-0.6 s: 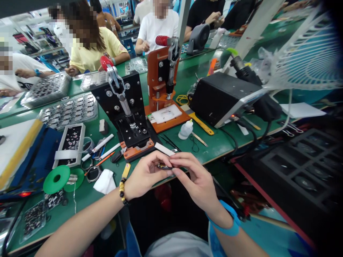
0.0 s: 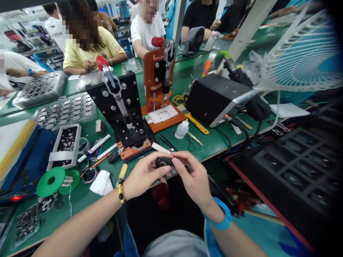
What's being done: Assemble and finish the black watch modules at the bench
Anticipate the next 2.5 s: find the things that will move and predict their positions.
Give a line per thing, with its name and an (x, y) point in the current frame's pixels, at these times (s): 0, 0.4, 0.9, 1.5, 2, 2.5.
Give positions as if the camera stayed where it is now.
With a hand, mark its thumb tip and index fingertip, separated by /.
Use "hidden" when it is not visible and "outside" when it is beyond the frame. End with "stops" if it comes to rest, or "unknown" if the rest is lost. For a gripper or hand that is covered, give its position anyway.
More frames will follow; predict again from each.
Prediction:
round black watch module: (164, 163) (158, 159) stops
flat white file stick: (161, 148) (168, 152) (162, 158) (160, 156) (161, 156) (166, 162)
left hand: (173, 168)/(171, 158) (170, 167)/(161, 154) (164, 169)/(160, 156) (164, 171)/(160, 157) (163, 170)/(161, 158) (163, 171)/(163, 159)
right hand: (174, 159)/(172, 156) (170, 158)/(170, 152) (170, 168)/(162, 156) (167, 172)/(160, 157) (168, 173)/(163, 158) (170, 176)/(166, 159)

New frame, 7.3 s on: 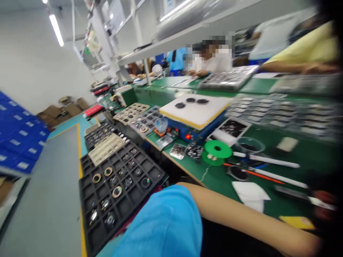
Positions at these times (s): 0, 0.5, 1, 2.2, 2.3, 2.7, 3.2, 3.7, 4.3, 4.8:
round black watch module: hidden hidden hidden outside outside (223, 256) (212, 246) (207, 240) (206, 242) (211, 248)
small white cloth: (250, 195) (250, 195) (250, 195) (250, 195) (250, 195) (250, 195) (261, 198) (235, 238) (239, 250) (264, 211)

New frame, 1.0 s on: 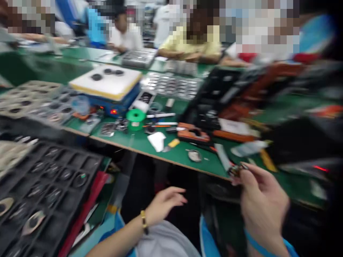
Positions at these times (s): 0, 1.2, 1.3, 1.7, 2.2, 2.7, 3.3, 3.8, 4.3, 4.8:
round black watch module: hidden (177, 183) (164, 189) (153, 186) (146, 184) (142, 183) (142, 185) (145, 186) (146, 185) (152, 186)
small white cloth: (156, 141) (156, 141) (156, 141) (156, 141) (165, 138) (157, 170) (159, 175) (167, 145) (172, 140) (172, 140)
left hand: (186, 197)/(188, 192) (163, 185)/(176, 199) (160, 184)/(172, 193) (154, 186)/(158, 183) (151, 181)/(153, 174) (144, 183)/(149, 178) (143, 184)/(148, 176) (149, 184)/(152, 188) (150, 185)/(150, 190) (156, 185)/(153, 194)

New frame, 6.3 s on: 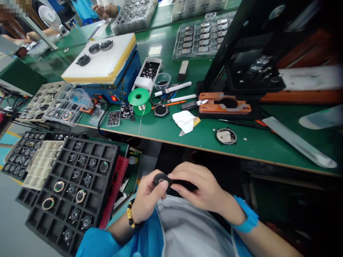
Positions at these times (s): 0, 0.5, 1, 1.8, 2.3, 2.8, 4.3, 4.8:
round black watch module: (162, 181) (167, 178) (169, 179) (173, 178) (186, 177) hidden (322, 156) (324, 164)
flat white file stick: (299, 142) (299, 142) (299, 142) (299, 142) (299, 142) (299, 142) outside (312, 179)
left hand: (166, 181)/(166, 187) (171, 181)/(176, 177) (172, 181)/(178, 177) (180, 178)/(181, 177) (189, 179)/(182, 182) unknown
right hand: (173, 184)/(168, 178) (176, 176)/(170, 173) (177, 177)/(172, 173) (181, 173)/(179, 176) (195, 172)/(192, 176) (334, 167)/(328, 161) outside outside

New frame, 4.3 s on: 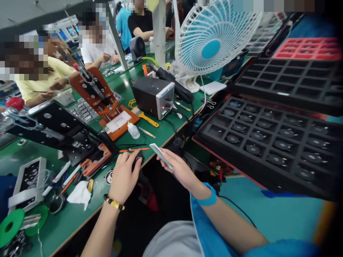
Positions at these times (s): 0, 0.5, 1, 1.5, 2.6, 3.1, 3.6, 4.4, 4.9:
round black watch module: (138, 158) (140, 162) stops
flat white file stick: (162, 157) (155, 162) (150, 166) (149, 165) (150, 167) (145, 163) (143, 160) (150, 164) (146, 159)
left hand: (140, 159)/(140, 150) (143, 168)/(142, 162) (143, 168)/(137, 159) (143, 169)/(135, 158) (144, 170)/(137, 158) (144, 169)/(137, 158) (144, 168)/(136, 158) (146, 170)/(139, 160) (146, 169)/(138, 160)
right hand: (163, 153)/(154, 150) (160, 166)/(152, 159) (154, 170)/(146, 161) (154, 171)/(148, 160) (154, 169)/(149, 158) (153, 170)/(149, 158) (152, 168)/(147, 157) (153, 167)/(148, 154) (152, 167)/(146, 154)

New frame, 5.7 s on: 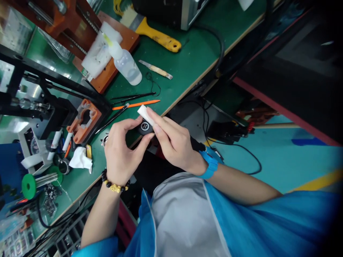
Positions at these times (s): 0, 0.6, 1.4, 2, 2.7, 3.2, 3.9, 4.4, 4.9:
round black watch module: (145, 126) (147, 127) (147, 126) (120, 149) (94, 233) (95, 244) (55, 205) (59, 218) (83, 227)
flat white file stick: (148, 117) (153, 118) (176, 129) (181, 61) (181, 61) (181, 61) hidden hidden hidden
left hand: (153, 135)/(139, 123) (153, 136)/(140, 123) (152, 135)/(140, 123) (133, 144)/(96, 154) (115, 211)/(73, 241) (108, 228)/(87, 234) (55, 208)/(51, 197) (63, 216)/(62, 209) (80, 231)/(83, 224)
right hand: (162, 132)/(149, 111) (161, 130)/(150, 111) (184, 138)/(177, 118) (165, 99)/(149, 93) (88, 223)/(119, 227) outside/(100, 242) (109, 207)/(106, 193) (100, 214)/(93, 209) (102, 216)/(97, 204)

